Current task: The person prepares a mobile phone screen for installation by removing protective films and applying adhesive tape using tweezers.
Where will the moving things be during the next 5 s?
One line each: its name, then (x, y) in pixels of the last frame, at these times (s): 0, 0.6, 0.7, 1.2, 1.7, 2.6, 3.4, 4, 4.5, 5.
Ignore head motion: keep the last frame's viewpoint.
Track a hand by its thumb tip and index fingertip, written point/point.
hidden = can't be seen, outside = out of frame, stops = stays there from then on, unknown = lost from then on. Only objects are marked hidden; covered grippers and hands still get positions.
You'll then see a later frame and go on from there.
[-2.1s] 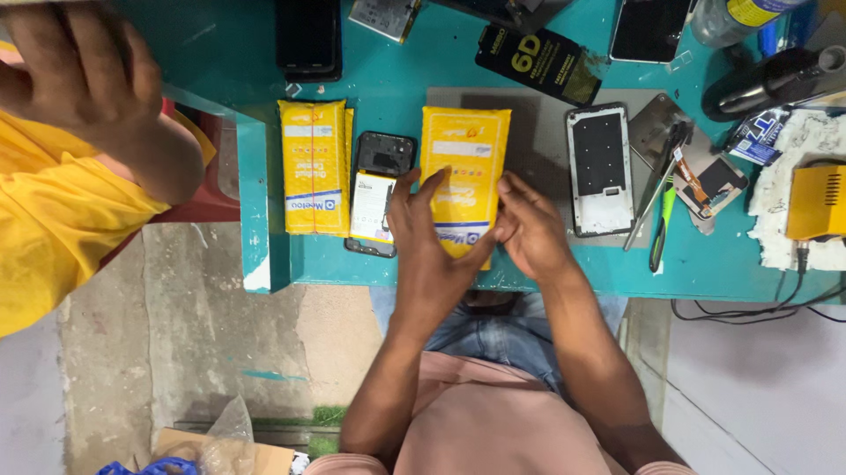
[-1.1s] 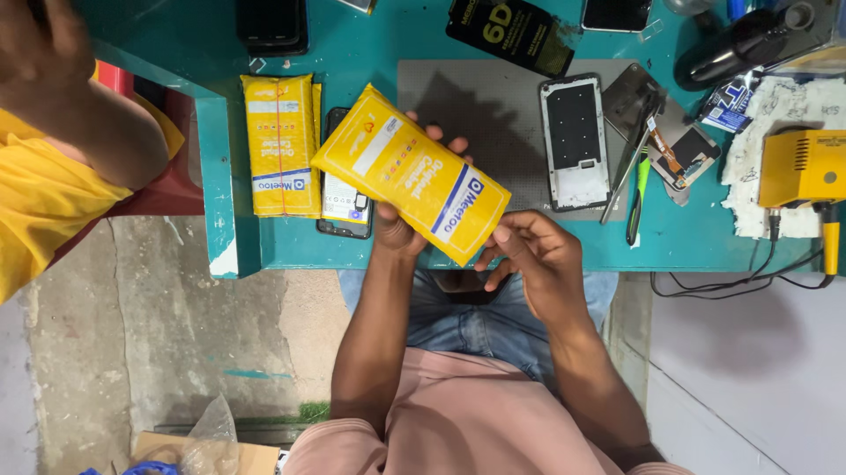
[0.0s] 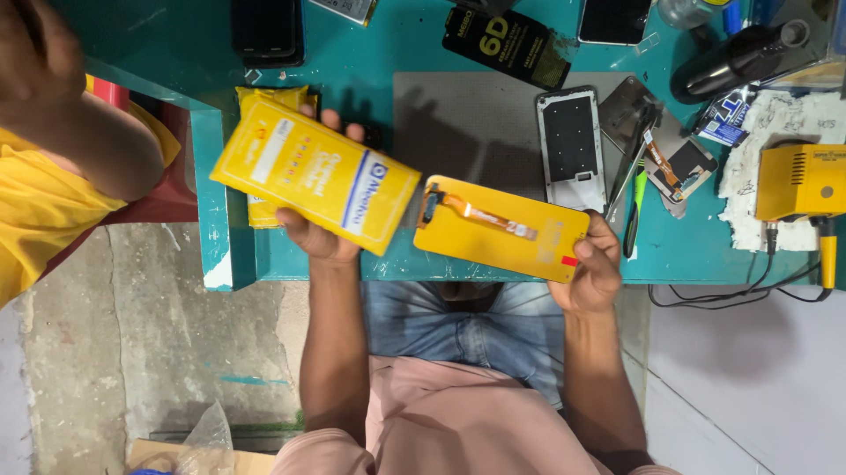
yellow Meetoo padded packet: (317, 173) (281, 200) (280, 201) (267, 180) (279, 177) (279, 185) stops
yellow-backed phone screen with flex cable: (502, 228) (517, 235) (515, 239) (495, 250) (490, 248) (479, 265) (444, 221) stops
black bottle: (734, 62) (734, 62) (734, 62) (734, 62) (734, 62) (734, 62) (732, 58) (713, 45) stops
left hand: (283, 217)/(307, 119) (233, 200)/(266, 169) (246, 197)/(262, 173) (261, 185)/(212, 158) (260, 180)/(257, 154) (429, 243)/(484, 245) (399, 220)/(446, 205) (401, 217)/(444, 201) (400, 221)/(440, 200) (398, 224)/(442, 200)
right hand: (583, 245)/(573, 225) (595, 239)/(588, 226) (592, 242)/(582, 226) (575, 240)/(567, 224) (567, 227)/(558, 213) (493, 194)/(481, 194) (689, 62)/(741, 60) (674, 61)/(736, 38) (594, 61)/(614, 48) outside

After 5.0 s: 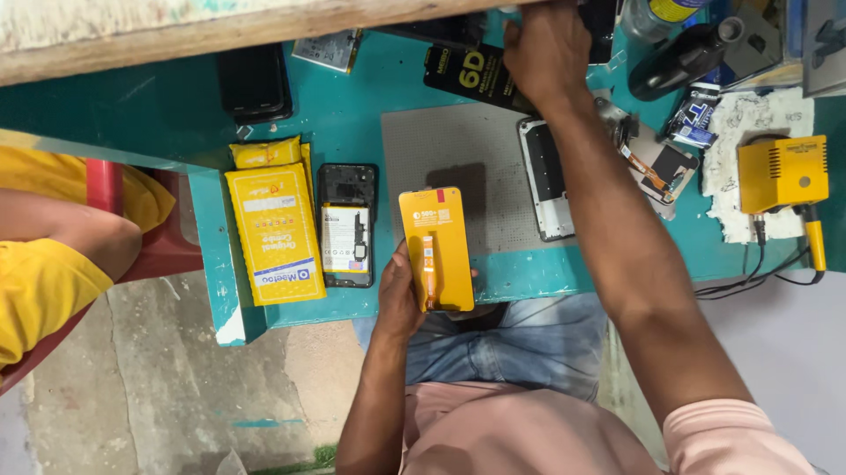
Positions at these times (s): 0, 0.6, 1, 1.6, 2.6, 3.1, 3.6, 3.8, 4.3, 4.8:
yellow-backed phone screen with flex cable: (436, 249) (431, 241) (419, 226) (406, 200) (450, 198) (455, 198) (433, 205) (449, 273) (476, 328) (477, 327)
roll of white tape: hidden hidden (523, 113) (495, 188) stops
left hand: (395, 257)/(436, 230) (409, 245)/(432, 222) (416, 251)/(418, 209) (374, 212)/(412, 187) (402, 212)/(454, 203) (415, 219)/(451, 218) (420, 255)/(427, 226) (438, 304)/(432, 279) (465, 309)/(482, 304) (461, 310)/(472, 299)
right hand: (510, 26)/(523, 7) (523, 54)/(539, 38) (507, 134)/(515, 102) (470, 282)/(467, 243) (462, 281)/(463, 249) (464, 278)/(460, 248) (507, 248)/(501, 238) (530, 261)/(525, 245) (505, 284)/(493, 268) (505, 272)/(501, 265)

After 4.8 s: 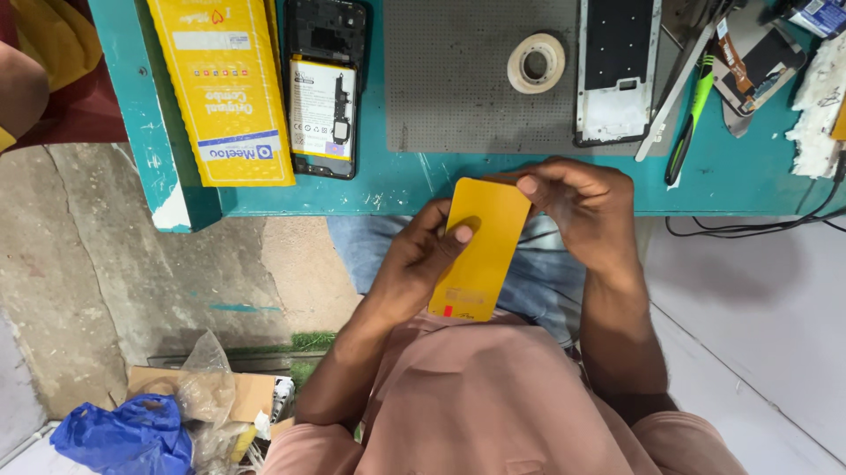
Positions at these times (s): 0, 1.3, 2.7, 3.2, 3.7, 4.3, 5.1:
yellow-backed phone screen with flex cable: (478, 249) (476, 272) (478, 170) (478, 167) (479, 172) (482, 179) (493, 179)
left hand: (463, 229)/(477, 214) (470, 241)/(471, 210) (474, 134)/(480, 95) (472, 141)/(482, 99) (479, 143)/(486, 104) (480, 146)/(488, 104) (464, 147)/(478, 119)
right hand: (524, 185)/(520, 175) (476, 212)/(483, 198) (491, 98)/(499, 80) (488, 102)/(497, 82) (492, 96)/(501, 83) (496, 104)/(511, 89) (526, 94)/(528, 99)

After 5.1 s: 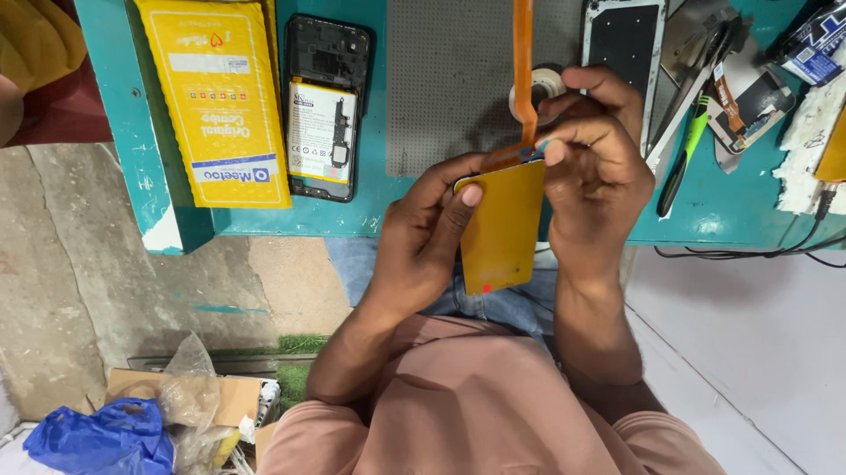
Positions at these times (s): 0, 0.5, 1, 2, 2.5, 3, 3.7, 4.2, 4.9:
yellow-backed phone screen with flex cable: (502, 224) (496, 228) (443, 227) (485, 318) (479, 332) (490, 327) (503, 324) stops
small blue film strip: (533, 152) (547, 143) (542, 163) (536, 195) stops
left hand: (474, 192)/(489, 161) (463, 191)/(480, 162) (397, 191)/(403, 157) (469, 286)/(481, 266) (460, 278)/(472, 285) (483, 282)/(486, 277) (500, 289)/(504, 278) (499, 292)/(503, 274) (502, 299)/(507, 277)
right hand: (541, 144)/(541, 147) (571, 130)/(558, 132) (561, 209)/(568, 205) (523, 246)/(509, 254) (505, 277)/(499, 281) (518, 270)/(511, 274) (527, 277)/(521, 277) (522, 280)/(525, 278) (519, 288)/(526, 287)

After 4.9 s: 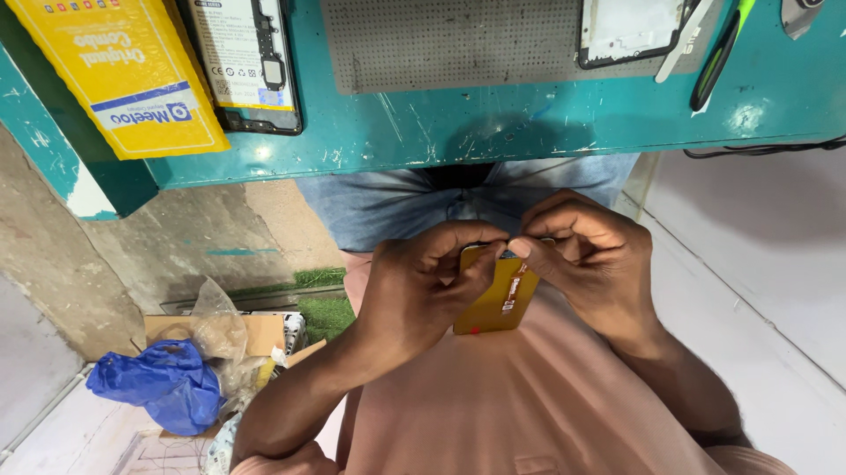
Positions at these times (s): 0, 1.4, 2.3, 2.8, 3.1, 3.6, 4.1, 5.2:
yellow-backed phone screen with flex cable: (496, 290) (500, 296) stops
left hand: (492, 262)/(500, 234) (486, 278)/(499, 246) (481, 271)/(493, 246) (486, 282)/(499, 252) (490, 286)/(501, 259) (489, 292)/(504, 262) (495, 294)/(507, 263) (489, 287)/(502, 259)
right hand: (520, 243)/(529, 240) (527, 264)/(533, 243) (527, 266)/(525, 245) (526, 261)/(532, 250) (526, 275)/(532, 256) (523, 274)/(531, 259) (529, 283)/(531, 257) (529, 279)/(530, 256)

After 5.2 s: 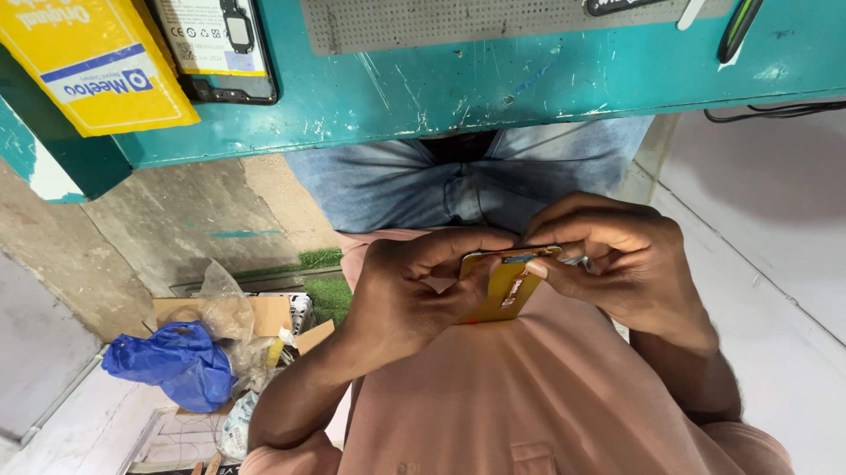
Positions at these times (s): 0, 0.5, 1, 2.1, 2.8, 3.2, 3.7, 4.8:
yellow-backed phone screen with flex cable: (502, 286) (501, 287) (500, 282) (497, 283) (500, 284) (515, 297) (514, 293) (508, 294)
left hand: (490, 271)/(503, 241) (492, 268)/(507, 238) (497, 259)/(504, 227) (493, 248)/(504, 225) (488, 260)/(500, 240) (500, 291)/(515, 261) stops
right hand: (533, 262)/(534, 237) (525, 256)/(534, 237) (533, 245)/(533, 228) (519, 243)/(527, 231) (537, 246)/(529, 237) (546, 273)/(534, 261) (547, 277)/(533, 260) (531, 277)/(539, 254)

